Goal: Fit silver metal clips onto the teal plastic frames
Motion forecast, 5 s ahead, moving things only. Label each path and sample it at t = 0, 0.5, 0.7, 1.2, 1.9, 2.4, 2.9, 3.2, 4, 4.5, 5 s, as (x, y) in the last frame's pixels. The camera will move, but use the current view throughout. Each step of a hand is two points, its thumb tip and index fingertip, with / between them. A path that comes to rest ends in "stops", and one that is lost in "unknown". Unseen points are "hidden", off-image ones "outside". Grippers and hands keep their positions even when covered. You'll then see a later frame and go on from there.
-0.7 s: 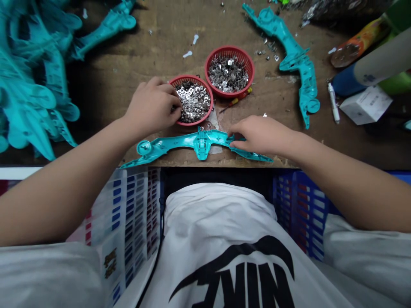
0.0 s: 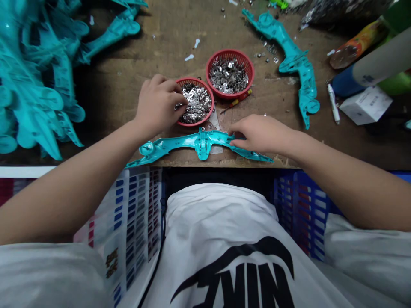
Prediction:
small red and yellow screwdriver: (238, 101) (238, 101) (238, 101) (238, 101) (238, 101) (240, 109) (241, 116) hidden hidden (241, 126) (249, 96)
left hand: (186, 102)/(186, 104) (212, 133)/(210, 132) (213, 133)/(217, 129) (211, 156)/(226, 146) (210, 156)/(223, 148) (205, 142)/(210, 140) (204, 141)/(203, 133) (208, 144)/(209, 136) (210, 143)/(212, 140) (211, 144)/(217, 137) (210, 143)/(214, 141)
right hand: (233, 142)/(231, 139) (215, 137)/(202, 131) (226, 132)/(210, 130) (227, 138)/(221, 142) (231, 121)/(223, 122) (238, 110)/(235, 110) (241, 118)/(238, 116) (225, 141)/(225, 141) (227, 138)/(224, 141) (237, 124)/(234, 124) (228, 149)/(225, 147)

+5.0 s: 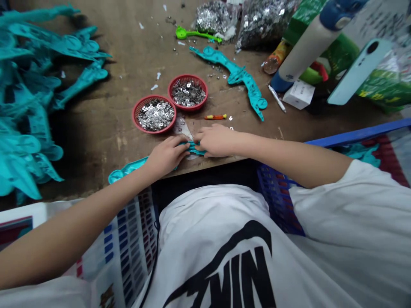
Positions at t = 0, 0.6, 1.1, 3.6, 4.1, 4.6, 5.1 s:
teal plastic frame: (183, 152) (175, 149) (248, 64) (241, 67) (243, 71) (242, 66) (242, 66)
teal plastic frame: hidden hidden hidden hidden hidden (157, 163) (186, 148)
left hand: (188, 152)/(191, 149) (148, 117)/(151, 116) (112, 115)/(114, 129) unknown
right hand: (203, 152)/(202, 152) (203, 150)/(191, 136) (256, 94)/(260, 84) (245, 83)/(249, 76) (251, 58)/(250, 55) (225, 142)/(222, 138) (209, 148)/(209, 132)

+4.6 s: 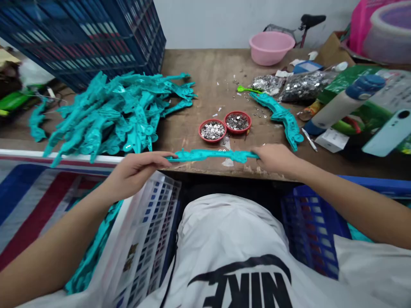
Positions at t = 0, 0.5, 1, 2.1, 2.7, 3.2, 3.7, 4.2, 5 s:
teal plastic frame: (212, 155) (224, 158) (230, 161) (231, 163) (221, 159) stops
left hand: (163, 165)/(169, 169) (221, 172)/(230, 161) (226, 171)/(229, 157) (226, 167)/(238, 166) (210, 132)/(211, 133) (208, 128)/(208, 129) (206, 132)/(206, 134) stops
right hand: (258, 159)/(254, 157) (241, 164)/(244, 152) (240, 124)/(238, 125) (242, 148)/(242, 150) (242, 150)/(239, 150) (241, 152)/(240, 152) (243, 155)/(240, 154) stops

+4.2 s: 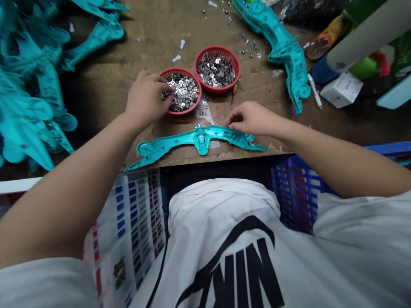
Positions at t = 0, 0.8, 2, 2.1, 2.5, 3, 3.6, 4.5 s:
teal plastic frame: (202, 139) (202, 138) (201, 138) (201, 138) (204, 138) (201, 142) (200, 143) (193, 139)
silver metal clip: (164, 95) (165, 95) (209, 120) (211, 119) (210, 128) (212, 124) (216, 119) hidden
left hand: (173, 92)/(173, 91) (172, 95)/(175, 95) (218, 119)/(209, 121) (216, 116)/(209, 117) (204, 130)/(211, 131) (207, 132)/(208, 137) (220, 117)/(219, 118) (206, 142)/(209, 143)
right hand: (230, 127)/(225, 127) (234, 126)/(226, 126) (229, 133)/(223, 135) (229, 133)/(223, 134) (228, 131)/(225, 134) (226, 138)/(223, 141) (203, 125)/(205, 110) (223, 135)/(221, 143)

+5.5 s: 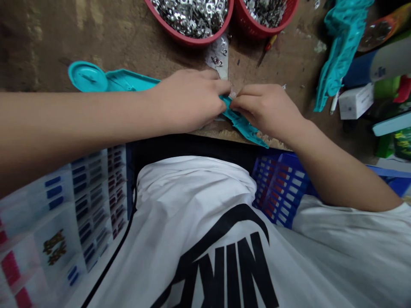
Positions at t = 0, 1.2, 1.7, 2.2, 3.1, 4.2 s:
teal plastic frame: (193, 98) (194, 99) (195, 100) (201, 106) (201, 98) (202, 98)
left hand: (211, 110)/(210, 114) (212, 115)/(211, 116) (213, 113)/(213, 116) (210, 112)/(222, 115) (206, 100)/(216, 100) (205, 98)/(217, 92)

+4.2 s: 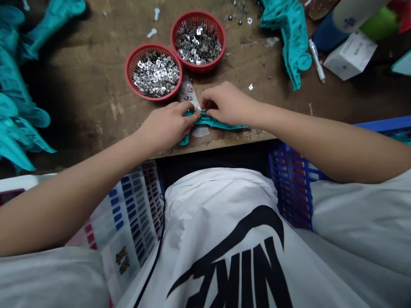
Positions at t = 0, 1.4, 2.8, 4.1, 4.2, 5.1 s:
teal plastic frame: (187, 125) (185, 125) (179, 135) (188, 132) (189, 132) outside
left hand: (190, 124)/(200, 115) (194, 121)/(202, 117) (184, 107)/(185, 109) (194, 130)/(200, 126) (194, 130)/(201, 124) (197, 136)/(205, 139)
right hand: (209, 110)/(200, 111) (215, 121)/(212, 122) (209, 131)/(202, 121) (211, 133)/(205, 121) (212, 134)/(204, 120) (295, 26)/outside

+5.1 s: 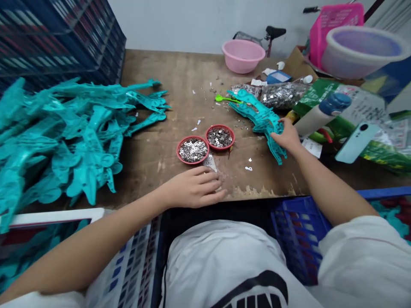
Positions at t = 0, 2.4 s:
teal plastic frame: (265, 119) (315, 159)
right hand: (271, 134)/(276, 123) outside

